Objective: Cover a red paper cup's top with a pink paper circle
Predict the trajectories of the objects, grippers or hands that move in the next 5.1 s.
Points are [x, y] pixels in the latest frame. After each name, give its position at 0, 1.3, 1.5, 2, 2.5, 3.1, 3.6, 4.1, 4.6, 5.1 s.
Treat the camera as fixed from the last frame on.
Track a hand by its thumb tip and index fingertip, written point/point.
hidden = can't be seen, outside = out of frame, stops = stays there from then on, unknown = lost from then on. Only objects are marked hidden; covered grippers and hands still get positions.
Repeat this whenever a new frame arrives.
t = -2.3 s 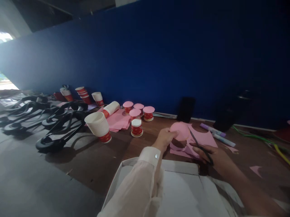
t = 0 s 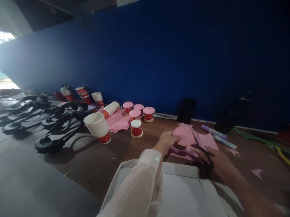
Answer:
left hand: [186, 135]/[181, 138] [186, 134]/[181, 135] [184, 133]/[179, 133] [182, 131]/[178, 132] [182, 133]/[179, 134] [185, 135]/[181, 136] [187, 134]/[181, 137] [186, 135]/[182, 137] [184, 134]/[181, 136] [182, 134]/[178, 136]
right hand: [194, 151]/[200, 159] [193, 149]/[191, 148] stops

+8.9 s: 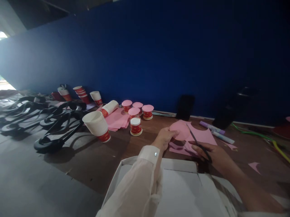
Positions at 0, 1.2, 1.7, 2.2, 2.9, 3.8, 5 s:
left hand: [183, 130]/[178, 131] [186, 134]/[183, 134] [178, 129]/[175, 128] [181, 127]/[179, 128] [186, 132]/[183, 131] [188, 132]/[185, 133] [186, 131]/[183, 131]

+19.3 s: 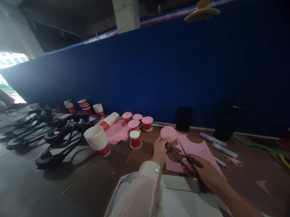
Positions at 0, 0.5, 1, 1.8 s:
pink paper circle: [169, 134] [173, 136] [175, 136] [175, 136]
left hand: [170, 136]/[167, 138] [174, 138]/[170, 141] [177, 137]/[172, 142] [177, 138]/[173, 142]

